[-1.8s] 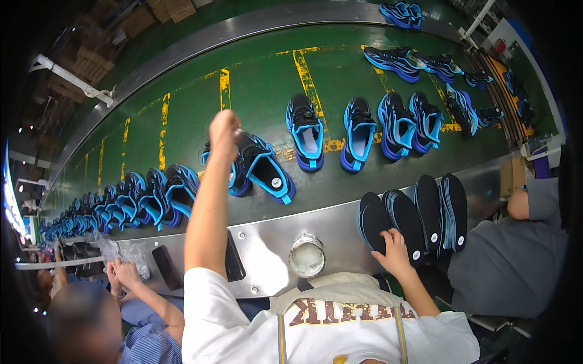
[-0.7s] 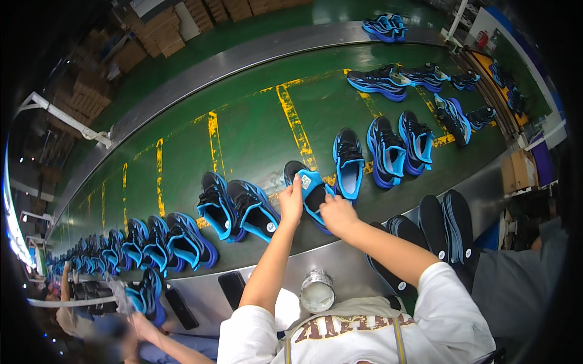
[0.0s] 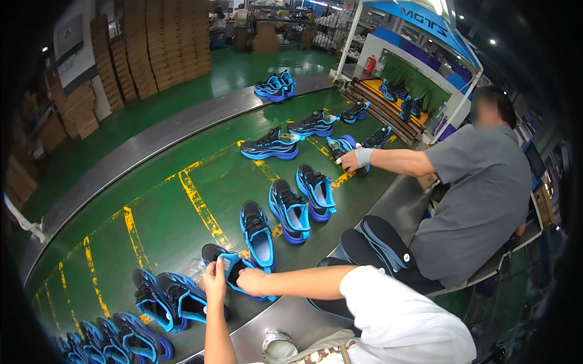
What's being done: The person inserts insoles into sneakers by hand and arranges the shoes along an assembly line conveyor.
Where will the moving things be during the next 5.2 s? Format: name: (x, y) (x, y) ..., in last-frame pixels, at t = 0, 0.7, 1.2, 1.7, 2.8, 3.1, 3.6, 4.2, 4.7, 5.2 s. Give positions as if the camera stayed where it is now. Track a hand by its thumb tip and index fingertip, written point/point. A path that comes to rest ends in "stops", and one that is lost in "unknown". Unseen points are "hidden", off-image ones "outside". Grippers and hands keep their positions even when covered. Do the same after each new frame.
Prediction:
left hand: (219, 260)/(222, 270) (225, 263)/(220, 264) (223, 262)/(225, 266) (222, 261)/(220, 261) (211, 255)/(210, 259) (226, 262)/(216, 257) (215, 271)/(206, 273) (210, 277)/(206, 275) (223, 309)/(231, 313) (330, 299)/(324, 293)
right hand: (248, 286)/(247, 284) (252, 285)/(252, 285) (251, 283)/(253, 279) (257, 285)/(252, 279) (255, 296)/(267, 286) (262, 296)/(263, 288) (260, 299)/(254, 291) (274, 267)/(266, 249) (326, 223)/(323, 207) (346, 255)/(346, 244)

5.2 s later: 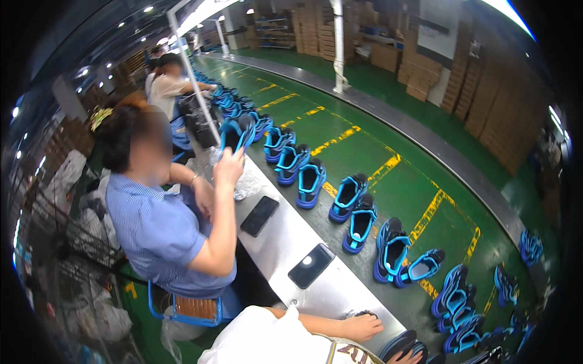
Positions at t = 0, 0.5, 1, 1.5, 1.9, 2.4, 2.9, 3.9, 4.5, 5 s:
black and blue sneaker: (420, 268) (420, 268) (420, 268) (420, 268) (420, 268) (421, 266) (419, 282) (415, 281) (418, 283) (416, 286)
black insole with blue underside: hidden hidden hidden hidden outside (453, 320) (424, 292) (422, 286) (430, 288) (444, 289)
left hand: (371, 336)/(379, 329) (380, 333)/(384, 325) (381, 335)/(382, 331) (405, 287)/(406, 281) (411, 258)/(415, 248) (426, 265)/(444, 250) (433, 268)/(423, 270) (431, 267)/(424, 268) (426, 274)/(430, 266) (416, 289)/(424, 280)
right hand: (404, 349)/(415, 347) (405, 350)/(418, 350) (412, 356)/(425, 354) outside/(431, 361) outside (443, 336)/(446, 333) (417, 299)/(418, 300) (411, 295)/(411, 294) (406, 307)/(408, 314) (405, 327)/(411, 325)

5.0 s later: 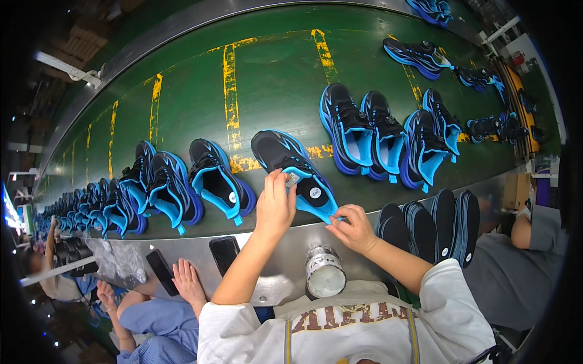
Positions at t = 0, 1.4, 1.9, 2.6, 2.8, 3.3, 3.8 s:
black and blue sneaker: (345, 128) (345, 128) (343, 131) (351, 156) stops
black insole with blue underside: (394, 232) (409, 238) (418, 173) (367, 169) (365, 168) (360, 165) hidden
left hand: (291, 187)/(285, 173) (263, 153)/(261, 153) (356, 118)/(346, 102) (353, 130)/(343, 137) (358, 133)/(349, 141) (352, 135)/(347, 146) (356, 135)/(347, 138)
right hand: (330, 227)/(334, 221) (403, 267)/(417, 246) (419, 196)/(422, 193) (360, 186)/(367, 174) (368, 189)/(371, 181) (357, 176)/(357, 176) (361, 182)/(352, 170)

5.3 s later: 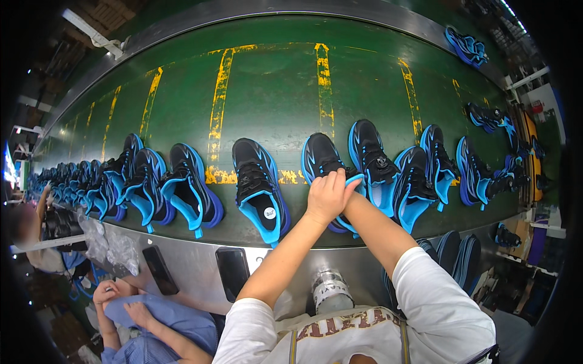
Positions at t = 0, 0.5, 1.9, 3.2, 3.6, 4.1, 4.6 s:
black and blue sneaker: (328, 177) (331, 180) (320, 182) (310, 176) stops
black and blue sneaker: (373, 164) (373, 164) (373, 164) (378, 174) (387, 185) stops
black insole with blue underside: hidden hidden (462, 265) (469, 256) (440, 232) (408, 201) (398, 192)
left hand: (355, 182)/(343, 170) (354, 172)/(340, 163) (312, 172)/(306, 166) (381, 167)/(373, 146) (395, 163)/(380, 158) (396, 172)/(378, 162) (393, 163)/(380, 176)

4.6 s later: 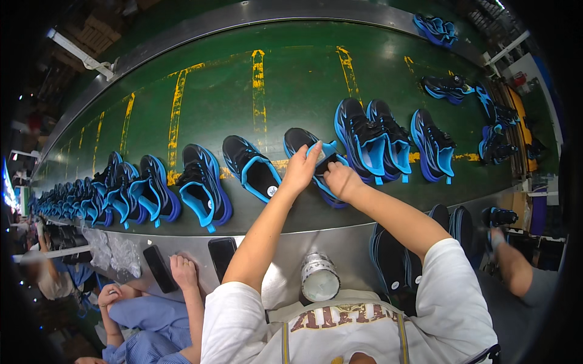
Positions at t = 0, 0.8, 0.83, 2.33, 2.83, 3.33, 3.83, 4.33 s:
black and blue sneaker: (359, 139) (359, 139) (359, 139) (359, 139) (358, 141) (356, 162) stops
black insole with blue underside: (326, 171) (325, 171) (326, 172) (312, 174) stops
black insole with blue underside: (389, 258) (389, 258) (389, 258) (403, 242) (433, 229) (377, 168) (376, 170) (367, 169)
left hand: (318, 144)/(313, 159) (314, 148)/(297, 137) (314, 150)/(299, 139) (277, 131)/(280, 141) (370, 132)/(362, 120) (363, 143)/(352, 155) (366, 144)/(356, 144) (364, 145)/(361, 150)
right hand: (330, 180)/(332, 179) (333, 193)/(340, 189) (333, 196)/(343, 194) (397, 269)/(410, 252) (423, 252)/(436, 233) (379, 182)/(378, 180) (380, 190)/(382, 184) (367, 181)/(365, 180)

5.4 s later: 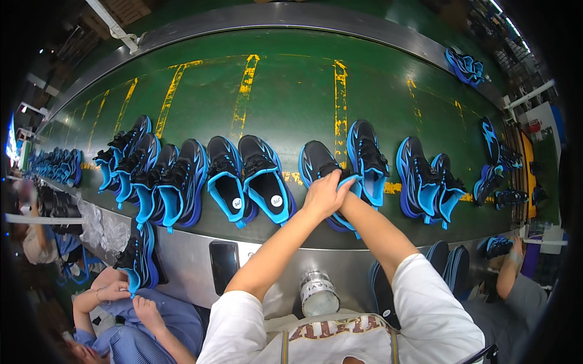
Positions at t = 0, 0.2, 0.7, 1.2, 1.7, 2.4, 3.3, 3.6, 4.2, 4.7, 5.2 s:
black and blue sneaker: (368, 162) (368, 162) (368, 162) (368, 162) (368, 162) (368, 162) (383, 193) (381, 195) (383, 197) (380, 195) (378, 196)
black insole with blue underside: hidden hidden hidden (339, 198) (355, 207) stops
black insole with blue underside: (427, 278) (427, 278) (427, 278) (427, 278) (427, 278) (430, 279) (447, 253) (433, 248) (418, 220) (408, 208) (402, 206)
left hand: (351, 183)/(339, 174) (353, 190)/(343, 175) (351, 190)/(342, 172) (337, 165)/(327, 151) (336, 204)/(335, 199) (306, 156)/(298, 168) (388, 165)/(376, 172) (389, 170)/(375, 176) (392, 178)/(379, 186) (391, 176)/(382, 186) (390, 181)/(378, 184)
right hand: (326, 200)/(319, 192) (322, 194)/(317, 187) (323, 191)/(319, 185) (337, 230)/(354, 227) (350, 250)/(353, 241) (419, 297)/(432, 276) (420, 234)/(420, 234) (400, 227)/(400, 227) (393, 220)/(399, 211) (386, 211)/(387, 210) (382, 214)/(379, 208)

